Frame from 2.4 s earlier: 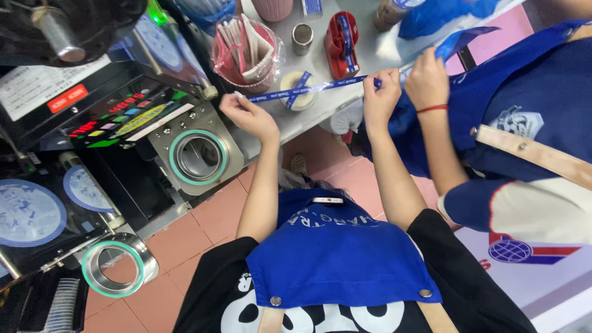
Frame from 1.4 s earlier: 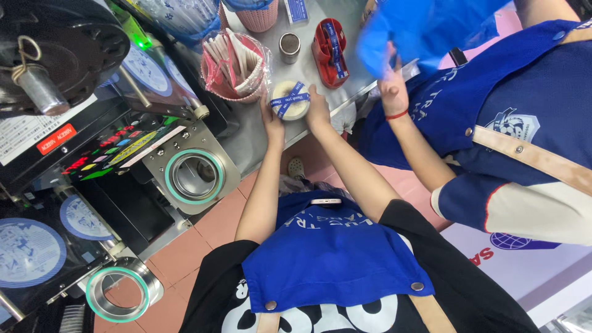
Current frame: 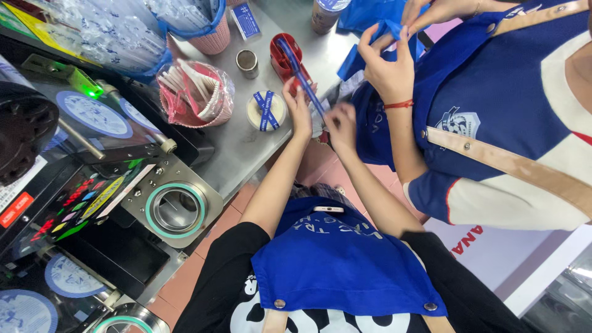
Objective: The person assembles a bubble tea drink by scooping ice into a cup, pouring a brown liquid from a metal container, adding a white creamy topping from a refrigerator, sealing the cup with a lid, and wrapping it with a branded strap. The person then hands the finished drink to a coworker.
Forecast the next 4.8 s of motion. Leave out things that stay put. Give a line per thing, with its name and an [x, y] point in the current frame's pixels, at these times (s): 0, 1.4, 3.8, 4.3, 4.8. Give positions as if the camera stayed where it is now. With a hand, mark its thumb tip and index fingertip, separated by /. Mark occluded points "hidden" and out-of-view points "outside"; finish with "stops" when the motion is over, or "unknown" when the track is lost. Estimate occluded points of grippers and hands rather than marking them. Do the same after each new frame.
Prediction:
lidded cup of milk tea: [266, 110] [266, 110] [308, 73] [330, 98] [347, 85]
blue printed tape strip: [307, 88] [260, 107] hidden hidden hidden
left hand: [298, 78]/[292, 65] [207, 131]/[193, 128] unknown
right hand: [322, 109]/[328, 109] [323, 87]/[329, 88] [302, 119]/[327, 35] [320, 126]/[344, 42] [328, 91]/[359, 3]

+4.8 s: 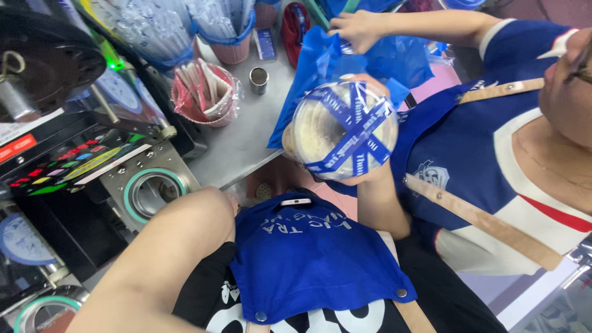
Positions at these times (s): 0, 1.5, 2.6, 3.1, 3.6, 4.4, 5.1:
lidded cup of milk tea: [340, 130] [231, 109] [265, 47] [285, 11] [286, 47] [288, 115] [286, 135]
right hand: [324, 131]/[363, 70] [299, 160]/[317, 35] [337, 90]/[308, 84] [345, 81]/[321, 64] [331, 112]/[327, 102] [291, 171]/[328, 72] [289, 157]/[287, 107]

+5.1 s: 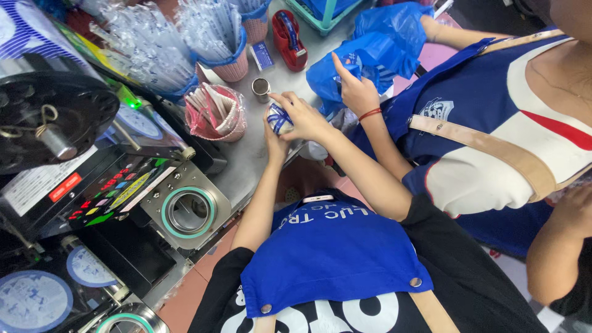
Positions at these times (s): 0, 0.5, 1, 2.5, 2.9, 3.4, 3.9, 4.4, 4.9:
lidded cup of milk tea: [280, 118] [290, 116] [285, 124] [391, 40] [378, 39] [368, 47] hidden hidden hidden
blue plastic bag: [363, 60] [363, 60] [363, 60] [356, 81] [363, 77] [374, 64] [372, 40] [345, 67] [345, 67]
left hand: [295, 120]/[269, 100] [275, 136]/[263, 101] [290, 86]/[293, 65] [386, 41]/[380, 27] [391, 12]/[381, 5] [393, 1]/outside [377, 27]/outside [337, 87]/[335, 58] [346, 234]/[341, 217]
right hand: [287, 138]/[273, 91] [290, 137]/[291, 92] [288, 146]/[279, 106] [377, 64]/[408, 10] [370, 54]/[397, 14] [360, 54]/[387, 13] [364, 39]/[380, 13] [355, 121]/[363, 102] [396, 266]/[396, 254]

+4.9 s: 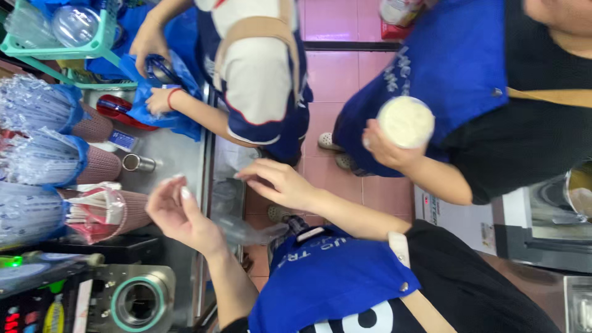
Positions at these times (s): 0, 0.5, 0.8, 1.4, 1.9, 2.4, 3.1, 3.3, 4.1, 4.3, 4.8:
sliding glass freezer lid: hidden hidden hidden hidden hidden hidden [558, 57] [558, 57] [558, 57] [558, 57] outside
left hand: [185, 194]/[166, 187] [251, 219]/[238, 207] [225, 260]/[217, 251] [189, 301]/[180, 292] [166, 322]/[152, 316] outside [387, 259]/[384, 253] [415, 229]/[415, 221] [574, 200]/[589, 195] [562, 168]/[575, 159] outside
right hand: [255, 185]/[244, 177] [310, 230]/[297, 221] [276, 262]/[267, 255] [244, 313]/[234, 308] outside outside [453, 177]/[446, 168] [487, 180]/[482, 170] [579, 251]/[585, 241] [576, 210]/[581, 202] outside

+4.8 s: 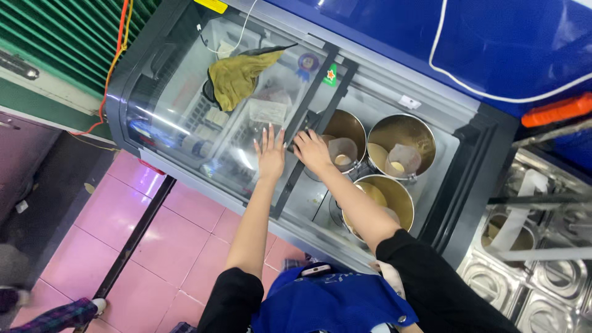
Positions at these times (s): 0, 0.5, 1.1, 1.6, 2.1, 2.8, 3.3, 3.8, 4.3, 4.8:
sliding glass freezer lid: [248, 116] [326, 152] [362, 176] [354, 175] stops
olive green cloth: [236, 77] [236, 77] [248, 80] [432, 201] [447, 228] [403, 312] outside outside outside hidden
left hand: [287, 139]/[284, 119] [284, 159]/[281, 140] [238, 91]/[231, 78] [369, 213]/[384, 195] [381, 241]/[392, 221] [416, 287]/[428, 275] outside outside outside outside
right hand: [293, 146]/[294, 137] [367, 195]/[374, 190] [410, 218]/[418, 219] [439, 202]/[448, 197] [407, 220]/[421, 205] [413, 292]/[417, 286] outside outside outside outside

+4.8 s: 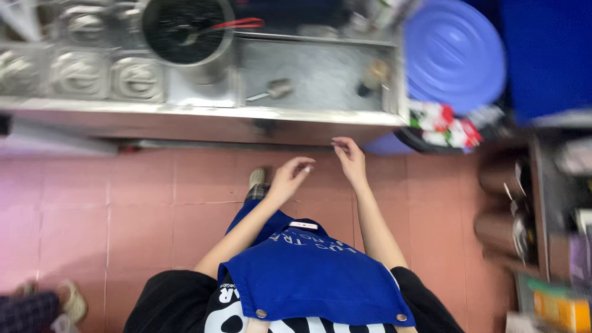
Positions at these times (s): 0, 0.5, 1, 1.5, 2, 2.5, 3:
round steel pot lid: hidden hidden outside outside outside [258, 13] [207, 48]
left hand: [308, 169]/[311, 162] [171, 46]/[170, 34] outside [148, 15]/outside outside outside [163, 42]/[156, 27]
right hand: [344, 151]/[343, 143] outside outside outside outside [298, 15]/outside [245, 34]/[250, 11]

